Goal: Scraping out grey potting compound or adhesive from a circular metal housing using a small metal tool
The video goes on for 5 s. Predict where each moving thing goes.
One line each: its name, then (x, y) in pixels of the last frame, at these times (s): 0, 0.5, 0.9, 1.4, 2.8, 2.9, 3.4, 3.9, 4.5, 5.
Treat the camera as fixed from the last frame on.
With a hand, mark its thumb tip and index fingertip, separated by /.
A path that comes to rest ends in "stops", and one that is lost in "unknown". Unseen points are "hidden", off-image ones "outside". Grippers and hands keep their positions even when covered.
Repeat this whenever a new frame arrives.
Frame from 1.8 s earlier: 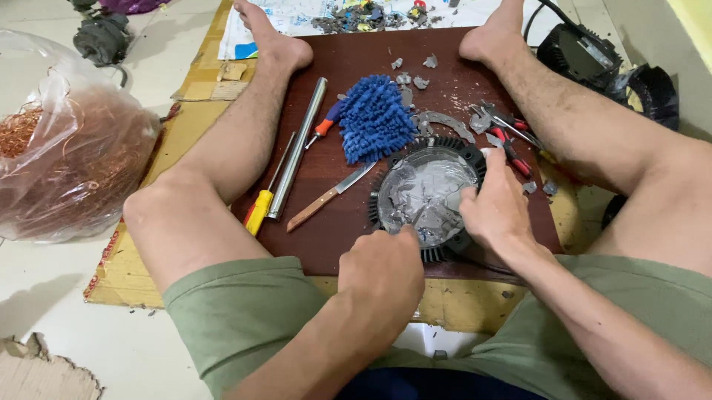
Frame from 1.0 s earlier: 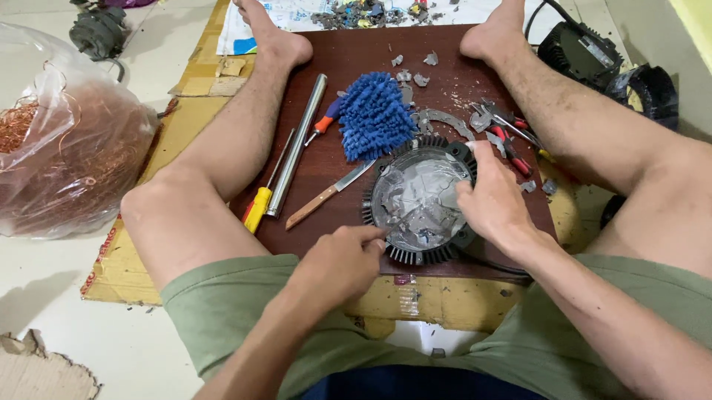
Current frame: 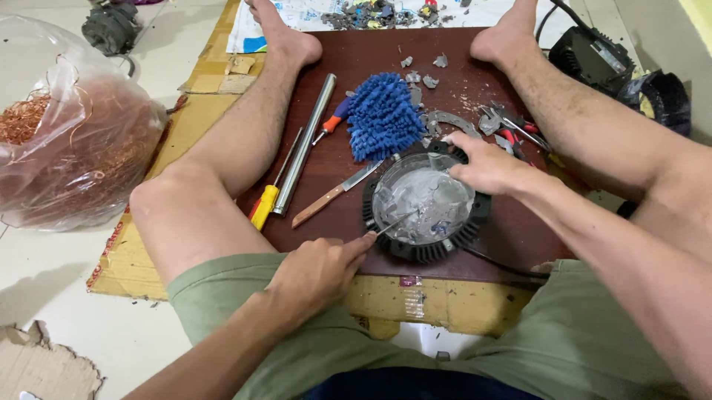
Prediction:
round black finned metal housing: (425, 202) (420, 205) (420, 205) (424, 200) (417, 213) (415, 213) (418, 213) (416, 210) (424, 209) (418, 211)
thin metal scraping tool: (389, 227) (388, 227) (385, 222) (389, 229) (404, 232) (404, 231) (413, 230) (416, 228) (411, 231) (401, 234)
left hand: (359, 256)/(374, 240) (363, 245)/(377, 233) (365, 248)/(375, 232) (370, 253)/(383, 239) (380, 251)/(392, 251) (382, 249)/(392, 251) (392, 267)/(398, 263) (394, 279)/(398, 262) (384, 249)/(397, 248) (381, 256)/(392, 249)
right hand: (452, 172)/(444, 146) (423, 173)/(420, 159) (418, 196)/(416, 195) (454, 162)/(467, 157) (449, 173)/(455, 171) (449, 174)/(454, 171) (450, 173)/(456, 167) (458, 172)/(465, 171) (470, 174)/(476, 174) (460, 174)/(467, 171)

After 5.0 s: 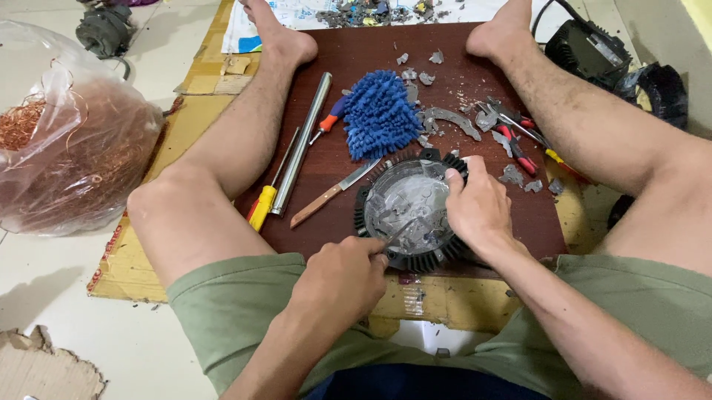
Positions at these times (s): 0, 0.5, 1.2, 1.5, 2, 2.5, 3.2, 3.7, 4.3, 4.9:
round black finned metal housing: (414, 211) (415, 211) (412, 211) (420, 205) (422, 199) (423, 205) (417, 213) (422, 212) stops
thin metal scraping tool: (397, 234) (397, 236) (413, 242) (414, 233) (421, 230) (414, 216) (404, 233) (419, 231) (436, 235) (427, 237)
left hand: (377, 258)/(389, 250) (381, 261)/(390, 251) (399, 275)/(411, 273) (399, 269)/(410, 255) (405, 258)/(411, 254) (406, 227)/(418, 223) (384, 244)/(395, 242) (404, 246)/(395, 250) (424, 272)/(424, 269) (405, 254)/(415, 251)
right hand: (456, 173)/(463, 170) (459, 171)/(467, 173) (455, 168)/(465, 173) (461, 167)/(468, 164) (462, 163)/(470, 159) (464, 167)/(469, 166) (461, 162)/(456, 167) (467, 166)/(468, 166) (478, 171)/(480, 180) (459, 220)/(446, 211)

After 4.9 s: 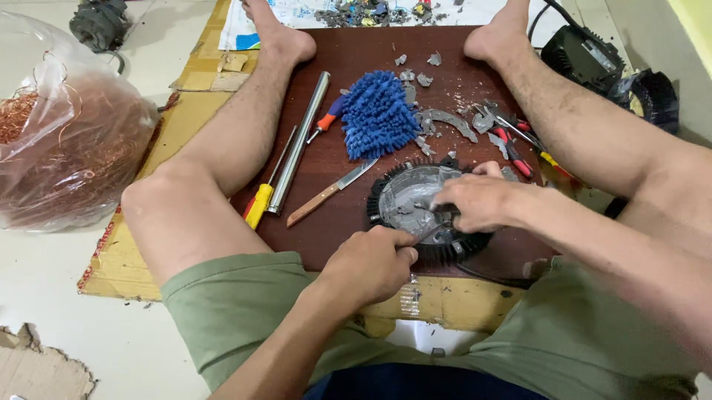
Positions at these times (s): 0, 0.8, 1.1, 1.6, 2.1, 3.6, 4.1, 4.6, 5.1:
round black finned metal housing: (426, 211) (449, 226) (451, 225) (451, 181) (450, 176) (447, 177) (449, 178) (453, 180) (453, 183)
thin metal scraping tool: (427, 234) (433, 243) (438, 242) (448, 231) (448, 226) (451, 218) (446, 227) (469, 225) (456, 233)
small grey compound chunk: hidden (503, 138) (486, 115) (458, 75) stops
left hand: (405, 250)/(415, 248) (410, 253)/(420, 255) (419, 252)/(429, 252) (424, 254)/(439, 251) (423, 254)/(433, 257) (440, 244)/(443, 231) (421, 240)/(435, 240) (456, 246)/(467, 242) (433, 245)/(448, 244)
right hand: (458, 218)/(445, 209) (479, 166)/(489, 155) (453, 198)/(479, 198) (489, 158)/(496, 143) (479, 149)/(489, 140) (489, 120)/(500, 129) (492, 123)/(494, 133) (508, 127)/(502, 139) (502, 128)/(499, 139)

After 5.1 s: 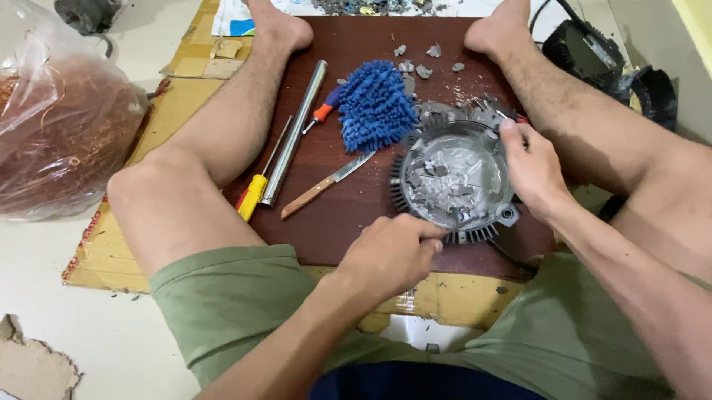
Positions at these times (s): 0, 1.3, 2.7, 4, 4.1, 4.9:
round black finned metal housing: (454, 178) (462, 173) (466, 176) (467, 187) (471, 181) (469, 178)
thin metal scraping tool: (456, 229) (475, 222) (491, 217) (472, 230) (476, 242) (453, 236)
left hand: (432, 241)/(447, 240) (456, 243)/(470, 249) (470, 236)/(477, 242) (455, 242)/(464, 248) (464, 255)/(469, 258) (411, 266)/(429, 261)
right hand: (504, 122)/(500, 134) (516, 123)/(510, 137) (540, 143)/(530, 164) (545, 150)/(529, 154) (553, 151)/(538, 161) (540, 146)/(531, 164)

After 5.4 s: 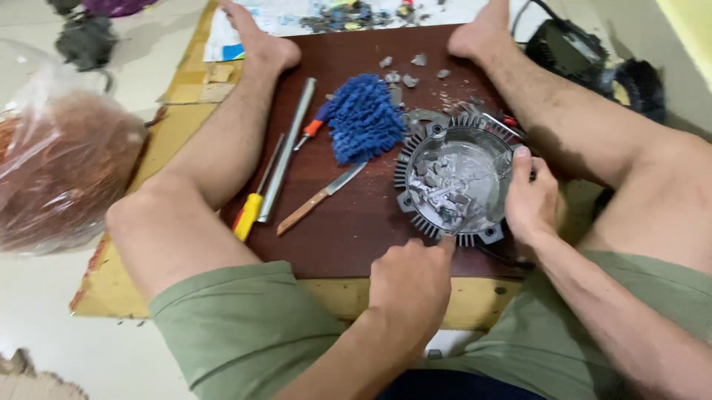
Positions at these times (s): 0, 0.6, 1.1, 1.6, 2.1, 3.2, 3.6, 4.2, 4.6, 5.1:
round black finned metal housing: (458, 180) (450, 178) (459, 165) (462, 155) (437, 180) (441, 176) (438, 167) stops
thin metal scraping tool: (456, 230) (427, 237) (409, 215) (406, 200) (379, 203) (413, 212) (405, 183) (406, 194) (401, 188) (407, 197)
left hand: (424, 266)/(440, 258) (401, 280)/(413, 272) (399, 245)/(401, 234) (385, 231)/(393, 220) (364, 229)/(372, 218) (405, 228)/(413, 224) (393, 200)/(398, 202) (399, 212)/(407, 205) (387, 195)/(394, 192) (404, 217)/(405, 210)
right hand: (525, 149)/(520, 166) (510, 140)/(511, 152) (491, 179)/(517, 194) (478, 112)/(521, 118) (439, 125)/(450, 120) (455, 126)/(465, 129) (461, 116)/(472, 112) (463, 115)/(473, 110) (463, 120)/(471, 115) (466, 124)/(474, 118)

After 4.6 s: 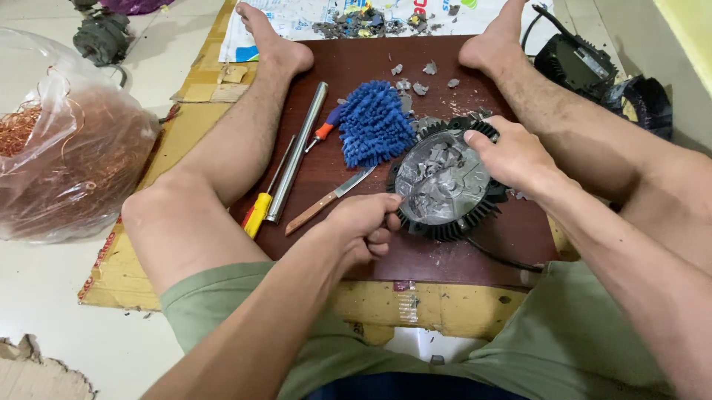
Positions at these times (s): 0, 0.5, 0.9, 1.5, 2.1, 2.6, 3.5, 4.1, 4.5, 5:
round black finned metal housing: (447, 180) (444, 179) (441, 184) (436, 183) (441, 179) (444, 220) (441, 219) (441, 221) (441, 228) (446, 223)
thin metal scraping tool: (409, 194) (415, 203) (416, 209) (396, 207) (398, 210) (398, 232) (392, 230) (392, 236) (393, 228) (401, 207)
left hand: (397, 200)/(402, 198) (412, 223)/(412, 216) (409, 228)/(409, 223) (388, 223)/(389, 214) (385, 230)/(393, 221) (378, 246)/(387, 242) (375, 239)/(381, 238) (382, 251)/(388, 245) (380, 239)/(386, 238) (382, 220)/(390, 212)
right hand: (472, 131)/(480, 126) (475, 134)/(483, 130) (468, 136)/(475, 130) (462, 135)/(472, 127) (469, 131)/(479, 125) (458, 173)/(472, 171) (460, 171)/(465, 173) (459, 170)/(463, 168) (465, 180)/(468, 180) (475, 173)/(485, 187)

